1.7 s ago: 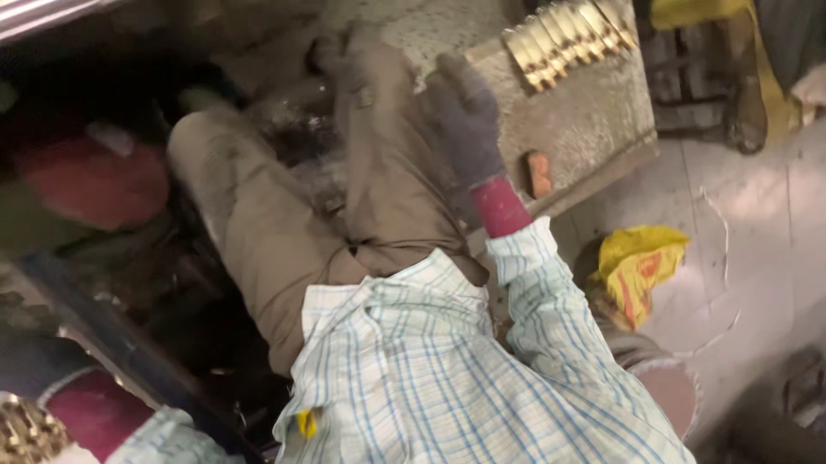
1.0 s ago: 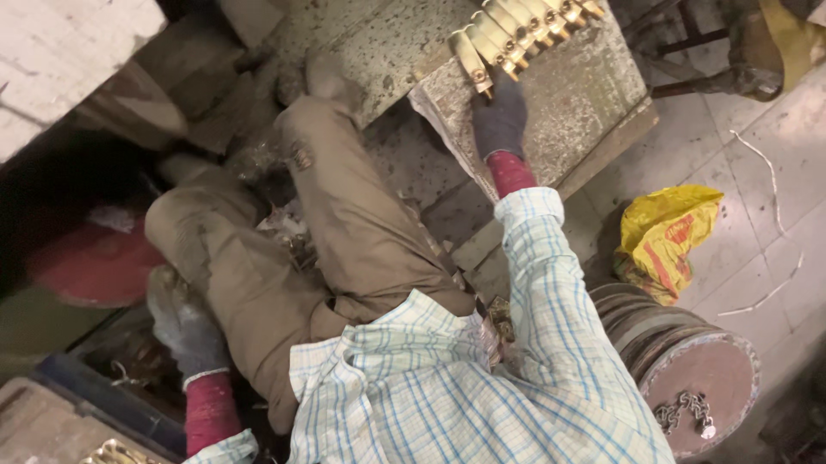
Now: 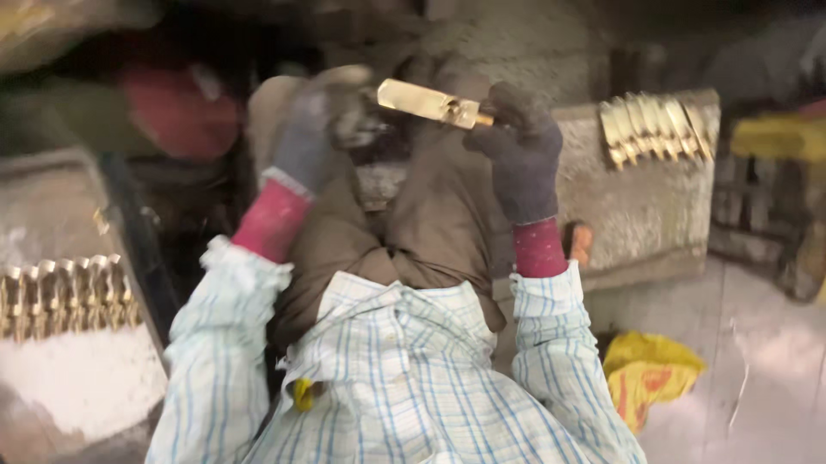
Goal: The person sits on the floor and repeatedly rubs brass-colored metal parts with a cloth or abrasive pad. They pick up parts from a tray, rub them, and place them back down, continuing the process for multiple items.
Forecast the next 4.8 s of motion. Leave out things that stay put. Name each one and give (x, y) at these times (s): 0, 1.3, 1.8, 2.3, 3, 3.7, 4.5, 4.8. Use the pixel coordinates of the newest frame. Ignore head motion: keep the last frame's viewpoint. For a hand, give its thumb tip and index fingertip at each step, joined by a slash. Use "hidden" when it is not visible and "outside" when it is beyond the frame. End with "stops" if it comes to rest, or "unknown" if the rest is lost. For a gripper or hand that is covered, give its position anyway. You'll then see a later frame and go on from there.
brass lever handle: (432, 104) (296, 46) (338, 101) (332, 125) (319, 62) (305, 86) (284, 79) (290, 88)
left hand: (338, 101)/(352, 84) (296, 36)/(307, 53) (321, 97)/(339, 91) (342, 104)/(357, 108) (332, 61)/(344, 68) (333, 66)/(353, 90) (329, 71)/(348, 73) (330, 68)/(351, 72)
right hand: (480, 135)/(497, 95) (398, 80)/(384, 74) (366, 125)/(382, 91) (404, 151)/(408, 135) (399, 36)/(391, 54) (392, 107)/(397, 98) (332, 92)/(332, 87) (326, 98)/(341, 99)

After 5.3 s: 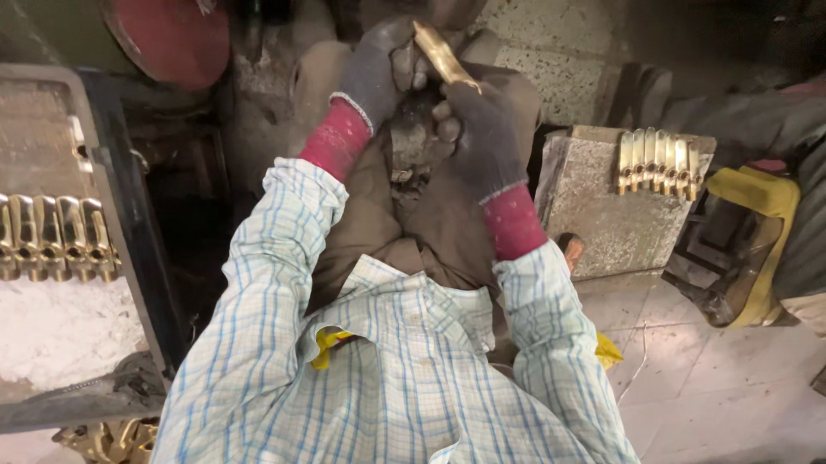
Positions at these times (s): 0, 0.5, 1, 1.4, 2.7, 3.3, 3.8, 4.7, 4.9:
brass lever handle: (444, 58) (451, 45) (446, 54) (448, 57) (438, 51) (455, 42) (461, 48) (456, 47) (463, 42)
left hand: (404, 25)/(412, 54) (406, 19)/(428, 27) (437, 49)/(435, 37) (432, 50)/(429, 34) (374, 20)/(402, 12) (408, 22)/(431, 40) (414, 25)/(426, 29) (422, 15)/(428, 40) (423, 15)/(428, 40)
right hand: (450, 97)/(447, 99) (456, 79)/(461, 60) (453, 79)/(457, 67) (450, 76)/(456, 69) (494, 75)/(475, 68) (502, 41)/(494, 34) (504, 56)/(495, 53) (479, 71)/(484, 65) (479, 67)/(479, 53)

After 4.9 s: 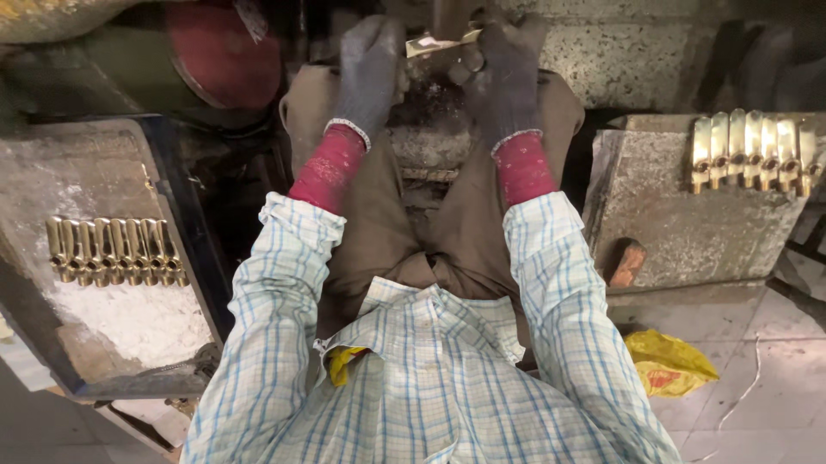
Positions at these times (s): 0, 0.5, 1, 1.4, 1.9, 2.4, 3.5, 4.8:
brass lever handle: (440, 44) (461, 96) (430, 92) (436, 63) (421, 44) (433, 73) (419, 63) (434, 61)
left hand: (392, 26)/(401, 49) (403, 109)/(410, 88) (416, 44)/(432, 45) (435, 64)/(428, 48) (402, 36)/(408, 38) (407, 40)/(429, 46) (411, 38)/(427, 49) (402, 44)/(413, 55)
right hand: (464, 65)/(462, 51) (432, 115)/(451, 76) (413, 143)/(421, 115) (406, 88)/(413, 87) (424, 74)/(422, 66) (439, 122)/(456, 94) (428, 116)/(421, 116) (439, 102)/(428, 108)

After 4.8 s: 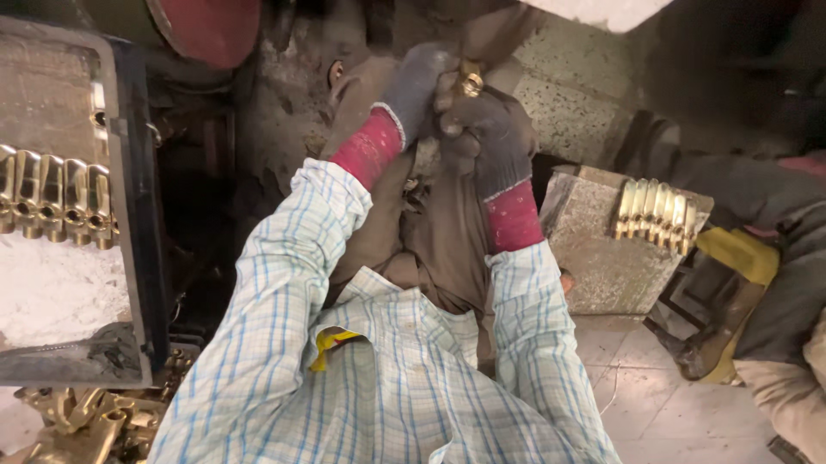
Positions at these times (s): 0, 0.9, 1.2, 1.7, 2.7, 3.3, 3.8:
brass lever handle: (470, 80) (468, 94) (463, 116) (472, 74) (454, 144) (444, 144) (347, 126)
left hand: (443, 56)/(450, 69) (442, 67)/(452, 76) (433, 68)/(453, 65) (429, 29)/(434, 22) (460, 62)/(490, 69) (418, 87)/(437, 91) (358, 140)/(357, 121)
right hand: (466, 118)/(454, 121) (467, 140)/(456, 132) (487, 140)/(480, 122) (511, 70)/(498, 77) (430, 211)/(425, 190) (429, 205)/(421, 192) (403, 205)/(408, 168)

